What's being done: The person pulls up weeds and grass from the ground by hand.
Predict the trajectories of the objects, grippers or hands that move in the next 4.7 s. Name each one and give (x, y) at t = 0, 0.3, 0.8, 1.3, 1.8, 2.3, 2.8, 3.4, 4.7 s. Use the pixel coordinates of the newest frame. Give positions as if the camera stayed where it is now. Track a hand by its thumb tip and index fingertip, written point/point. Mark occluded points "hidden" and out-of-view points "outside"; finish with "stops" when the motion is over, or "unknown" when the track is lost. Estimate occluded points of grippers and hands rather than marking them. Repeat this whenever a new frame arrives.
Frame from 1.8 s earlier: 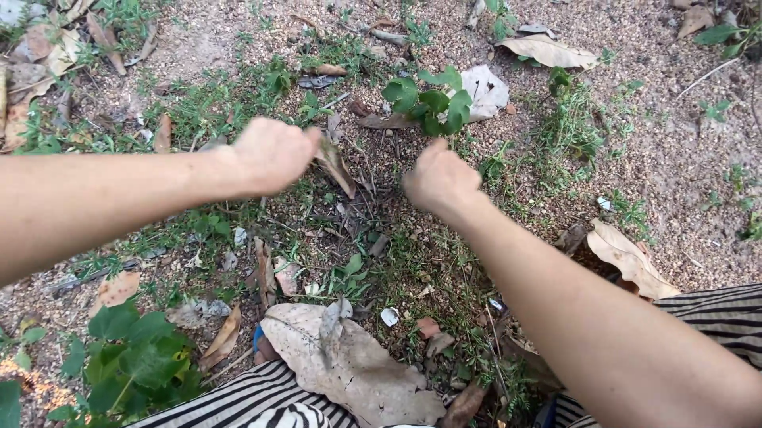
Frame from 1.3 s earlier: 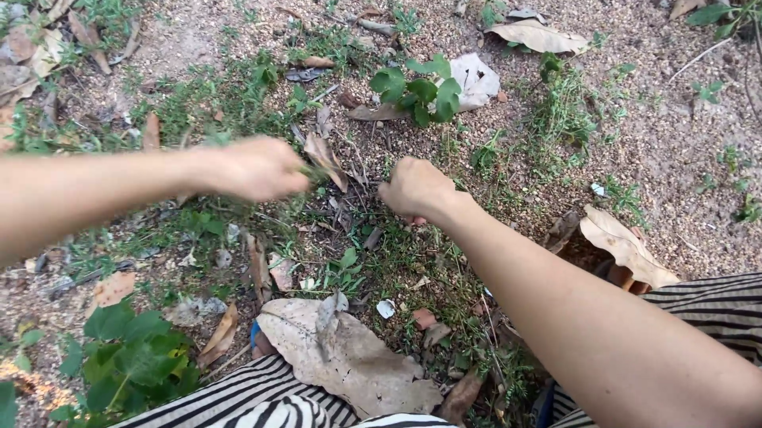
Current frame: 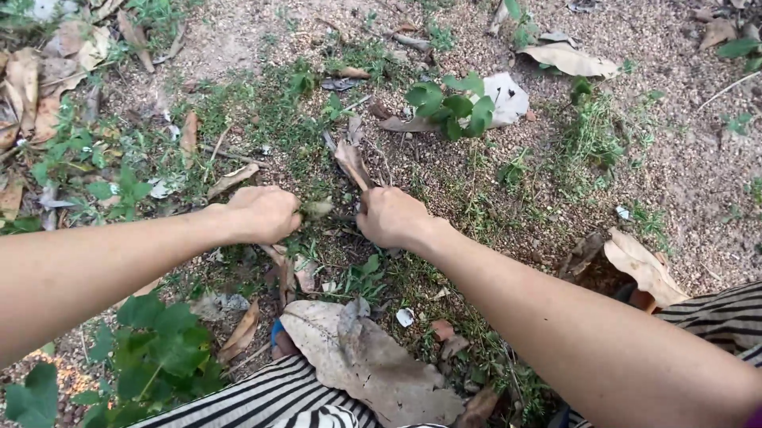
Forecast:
small bunch of green weeds: (314, 209) (347, 229) (231, 188) (250, 186) (269, 191) (285, 196) (301, 200) (282, 167) (266, 183)
left hand: (302, 227)/(281, 220) (344, 247)/(323, 249) (244, 197)/(240, 218) (267, 197)/(260, 223) (274, 188)/(262, 180) (266, 205)/(263, 199) (292, 221)/(284, 214) (275, 183)/(267, 182) (261, 199)/(255, 190)
right hand: (361, 217)/(374, 216) (362, 208)/(353, 184) (303, 234)/(323, 229) (303, 195)/(339, 176) (327, 148)/(335, 137) (289, 281)/(334, 283) (353, 187)/(375, 192) (353, 142)/(366, 144) (315, 186)/(333, 179)

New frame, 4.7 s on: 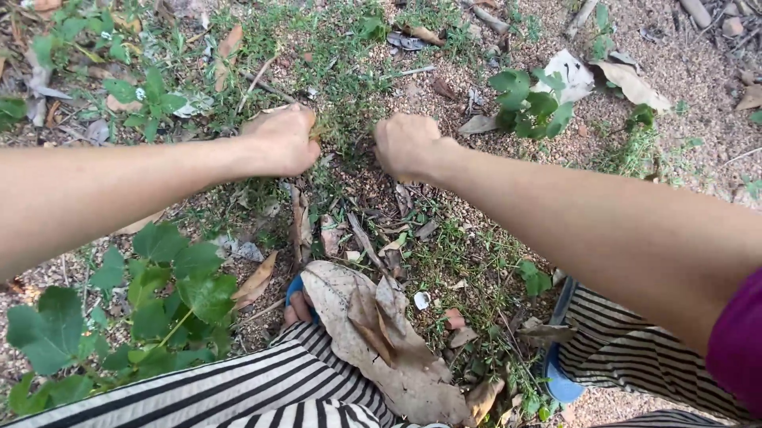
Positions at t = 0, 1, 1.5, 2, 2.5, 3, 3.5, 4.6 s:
small bunch of green weeds: (321, 128) (319, 151) (312, 153) (310, 147) (307, 143) (306, 148) stops
left hand: (314, 144)/(305, 133) (306, 166)/(300, 156) (306, 168)/(296, 158) (298, 161)/(289, 152) stops
right hand: (377, 146)/(393, 144) (355, 189)/(385, 175) (348, 215)/(359, 217) (359, 135)/(362, 128) (336, 153)/(375, 127) (377, 124)/(376, 105) (340, 179)/(339, 170) (346, 171)/(353, 168)

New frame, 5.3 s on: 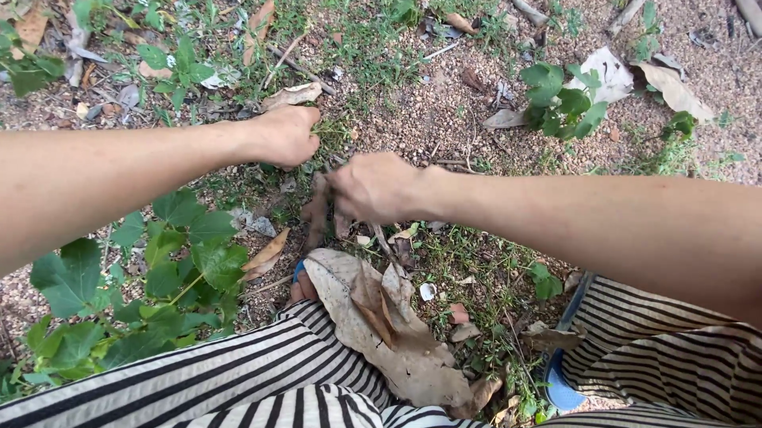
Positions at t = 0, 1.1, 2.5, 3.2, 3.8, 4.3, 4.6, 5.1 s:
small bunch of green weeds: (331, 128) (322, 116) (303, 96) (310, 95) (313, 99) stops
left hand: (317, 141)/(311, 130) (309, 123)/(301, 121) (303, 111)/(294, 97) (312, 111)/(310, 107) (313, 117)/(311, 106) (311, 121)/(305, 100) stops
right hand: (343, 179)/(350, 176) (349, 215)/(364, 201) (359, 197)/(385, 197) (348, 187)/(359, 180) (353, 190)/(363, 192) (371, 137)/(381, 140) (373, 117)/(366, 87) (343, 170)/(356, 172)

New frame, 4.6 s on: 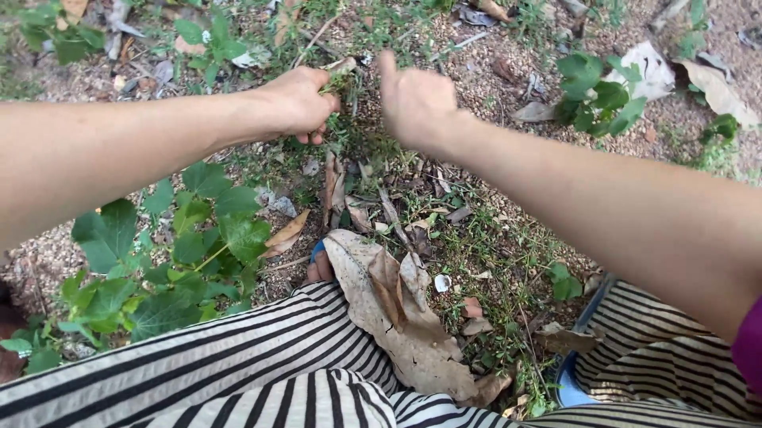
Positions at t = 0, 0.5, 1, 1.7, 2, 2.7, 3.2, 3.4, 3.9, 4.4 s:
small bunch of green weeds: (339, 83) (336, 82) (335, 84) (331, 82) (330, 76) (329, 114) (352, 119) (393, 161) hidden hidden
left hand: (333, 103)/(330, 83) (335, 101)/(329, 83) (331, 103)/(332, 95) (324, 100)/(323, 96) (326, 93)/(324, 85) (323, 124)/(301, 111) (336, 131)/(336, 119) (371, 173)/(361, 169) (330, 115)/(321, 111) (316, 129)/(295, 123)
right hand: (400, 100)/(395, 70) (366, 152)/(380, 155) (393, 86)/(404, 79) (384, 88)/(396, 76) (382, 111)/(395, 96) (392, 110)/(412, 102) (396, 127)/(409, 123) stops

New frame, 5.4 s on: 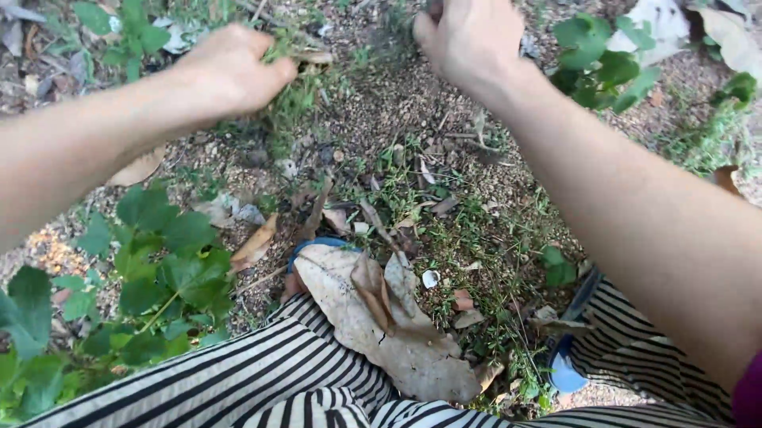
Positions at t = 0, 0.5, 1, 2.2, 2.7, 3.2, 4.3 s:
leafy clump of weeds: (295, 89) (361, 230) (333, 240) stops
left hand: (284, 66)/(267, 62) (349, 237)/(343, 198) (234, 115)/(226, 109) (221, 110)/(211, 116) (251, 115)/(237, 93) (281, 160)/(274, 147) (201, 124)/(191, 103)
right hand: (419, 24)/(431, 32) (370, 184)/(390, 180) (295, 163)/(256, 131) (328, 114)/(351, 125) (293, 107)/(312, 100) (317, 138)/(344, 130) (306, 139)/(330, 137)

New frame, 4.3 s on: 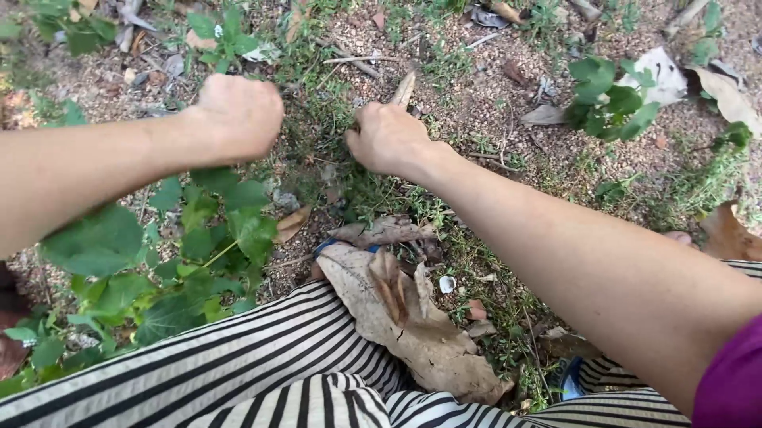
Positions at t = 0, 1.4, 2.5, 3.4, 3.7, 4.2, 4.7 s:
thin pale twig: (361, 59) (361, 59) (361, 59) (361, 59) (361, 59) (353, 61) (369, 113)
left hand: (264, 115)/(258, 99) (288, 107)/(263, 123) (304, 117)/(285, 105) (316, 117)/(281, 110) (320, 148)/(312, 147) (306, 100)/(320, 75) (346, 156)/(339, 150)
right hand: (349, 135)/(368, 138) (372, 111)/(388, 129) (386, 123)/(384, 123) (355, 107)/(357, 110) (369, 97)/(362, 88) (339, 140)/(348, 143) (378, 127)/(383, 131)

